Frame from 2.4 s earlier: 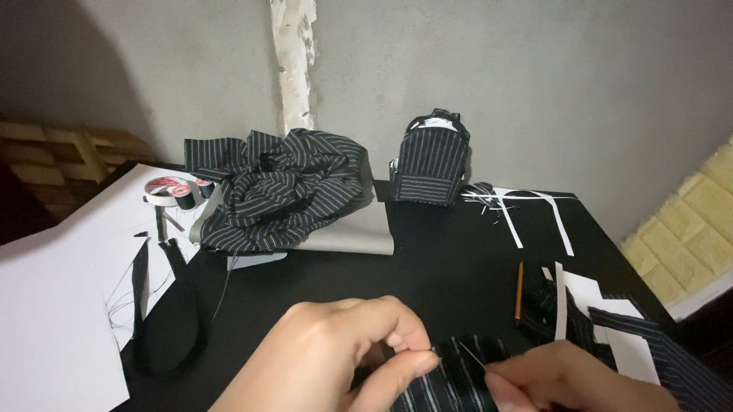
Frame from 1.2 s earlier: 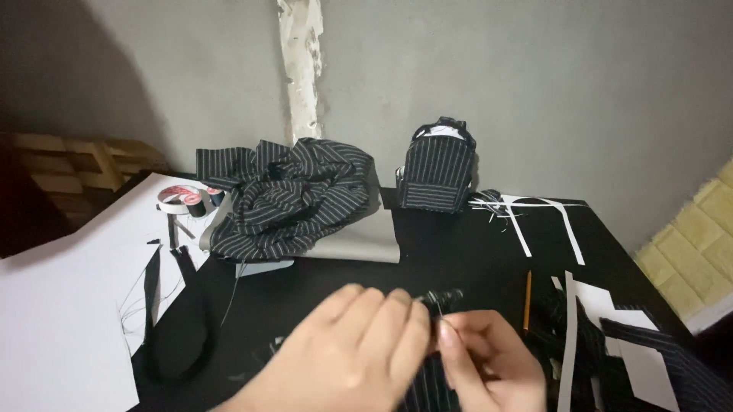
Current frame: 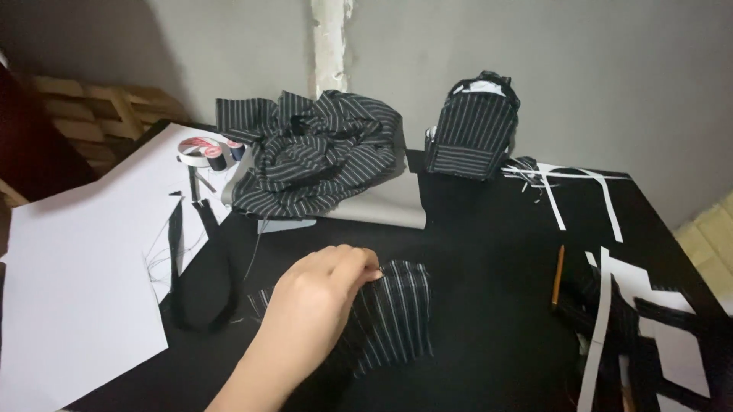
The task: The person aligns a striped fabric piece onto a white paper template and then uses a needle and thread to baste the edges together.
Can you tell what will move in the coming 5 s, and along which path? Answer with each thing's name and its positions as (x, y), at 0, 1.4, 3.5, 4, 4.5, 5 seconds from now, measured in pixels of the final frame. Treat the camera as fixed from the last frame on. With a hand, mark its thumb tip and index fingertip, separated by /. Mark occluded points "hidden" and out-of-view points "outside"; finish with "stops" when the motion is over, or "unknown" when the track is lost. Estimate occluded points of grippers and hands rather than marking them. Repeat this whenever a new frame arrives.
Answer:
black pinstriped fabric piece: (372, 318) (434, 344) (466, 365) (463, 362) (465, 363) (486, 336)
sewing needle with black thread: hidden (473, 339) hidden (498, 353) (487, 342) (483, 342)
left hand: (375, 271)/(371, 271) (429, 323)/(420, 316) (460, 329)/(460, 328) (461, 326)/(458, 323) (462, 326)/(459, 325) (469, 326)/(468, 335)

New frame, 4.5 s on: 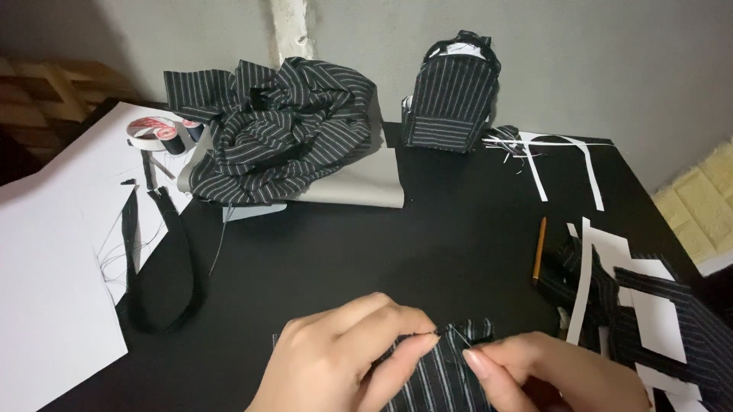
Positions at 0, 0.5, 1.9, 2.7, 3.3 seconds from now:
black pinstriped fabric piece: (433, 375) (458, 342) (361, 310) (404, 333) (263, 343)
white arch-shaped paper template: hidden (297, 335) (232, 285) (253, 314) (282, 320)
sewing needle with black thread: (463, 339) (458, 338) (368, 242) (407, 298) (442, 290)
left hand: (430, 332)/(428, 329) (438, 332)/(438, 341) (352, 266)/(356, 258) (397, 321)/(395, 315) (413, 340)/(419, 338)
right hand: (474, 356)/(475, 393) (468, 359)/(459, 359) unknown

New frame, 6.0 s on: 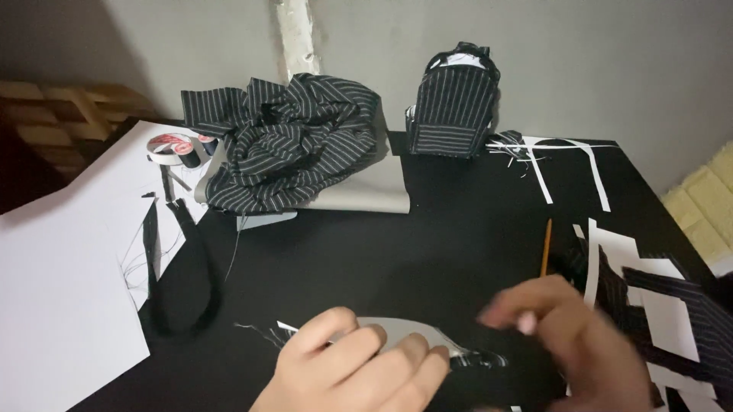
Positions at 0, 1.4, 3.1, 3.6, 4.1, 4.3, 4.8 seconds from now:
black pinstriped fabric piece: (470, 360) (379, 298) (326, 286) (476, 380) (411, 323) (412, 323) (412, 316)
white arch-shaped paper template: (395, 332) (420, 287) (389, 340) (395, 337) (364, 342) (364, 339) (365, 333)
left hand: (428, 328)/(433, 348) (419, 386)/(412, 315) (319, 319)/(329, 334) (333, 279)/(350, 279) (311, 294)/(292, 279) (345, 353)/(345, 311) (379, 385)/(380, 348)
right hand: (495, 397)/(540, 344) (425, 374)/(451, 401) (601, 251)/(617, 274) (460, 331)/(447, 327) (571, 268)/(563, 296) (466, 333)/(476, 331) (443, 359)/(464, 366)

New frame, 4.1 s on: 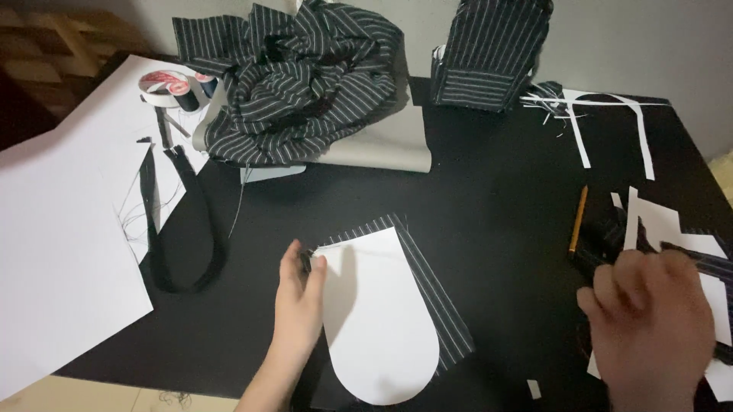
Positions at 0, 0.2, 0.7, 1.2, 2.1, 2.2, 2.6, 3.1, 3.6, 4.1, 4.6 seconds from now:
black pinstriped fabric piece: (426, 295) (429, 297) (428, 289) (429, 291) (377, 290) (377, 288) (376, 288) (375, 287) (375, 286) (373, 289) (393, 300)
white arch-shaped paper template: (376, 315) (377, 314) (377, 305) (379, 300) (370, 290) (369, 288) (369, 285) (370, 282) (370, 283) (369, 287) (390, 299)
left hand: (320, 262)/(299, 243) (356, 328)/(357, 283) (391, 360)/(393, 321) (366, 323)/(365, 285) (328, 265)/(311, 243) (329, 264)/(311, 242) (328, 263)/(314, 240) (327, 260)/(315, 241) (327, 260)/(315, 245) (300, 257)/(305, 246) (324, 247)/(324, 259)
right hand: (631, 253)/(618, 285) (488, 312)/(500, 310) (459, 335)/(483, 345) (481, 311)/(478, 297) (375, 272)/(399, 269) (376, 268)/(401, 263) (351, 239)/(368, 227) (353, 237)/(372, 226) (353, 239)/(361, 238) (352, 241)/(367, 247) (368, 250)/(382, 256)

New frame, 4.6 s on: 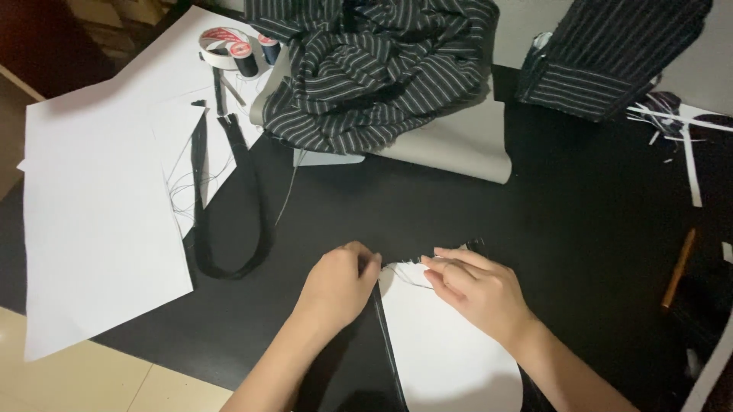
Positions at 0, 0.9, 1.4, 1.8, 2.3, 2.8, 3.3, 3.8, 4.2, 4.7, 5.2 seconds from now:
black pinstriped fabric piece: (447, 332) (475, 355) (476, 349) (471, 347) (473, 346) (473, 346) (475, 346) (473, 346) stops
white arch-shaped paper template: (447, 334) (477, 358) (479, 351) (474, 344) (476, 344) (475, 343) (475, 343) (477, 344) (477, 345) (474, 344) (471, 346)
left hand: (377, 259)/(374, 269) (413, 278)/(405, 264) (416, 329)/(395, 266) (410, 323)/(394, 264) (411, 323)/(396, 268) (403, 272)/(407, 270) (414, 277)/(418, 265) (419, 283)/(420, 266) (420, 283)/(422, 266) (417, 280)/(429, 273) (416, 282)/(425, 277)
right hand: (429, 273)/(444, 283) (454, 336)/(491, 309) (461, 338)/(500, 309) (492, 407)/(528, 348) (499, 404)/(514, 303) (501, 406)/(528, 345) (499, 406)/(512, 309) (500, 406)/(516, 316) (499, 408)/(517, 304) (495, 407)/(542, 371) (460, 295)/(452, 271)

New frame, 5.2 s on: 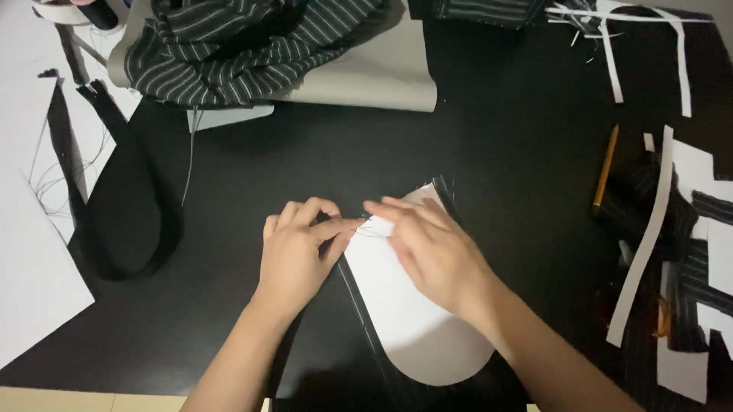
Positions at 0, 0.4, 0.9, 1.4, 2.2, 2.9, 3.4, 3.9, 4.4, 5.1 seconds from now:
left hand: (352, 233)/(361, 225) (351, 233)/(358, 227) (351, 234)/(358, 226) (359, 242)/(341, 204) (355, 242)/(352, 219) (333, 221)/(327, 225) (342, 226)/(341, 213) (357, 223)/(357, 211) (371, 236)/(361, 210) (360, 240)/(357, 217)
right hand: (397, 237)/(386, 213) (394, 272)/(426, 264) (391, 271)/(419, 260) (392, 269)/(415, 260) (392, 269)/(420, 254) (379, 253)/(396, 261) (440, 221)/(457, 231) (497, 316)/(497, 295) (464, 349)/(511, 344) (462, 348)/(484, 324)

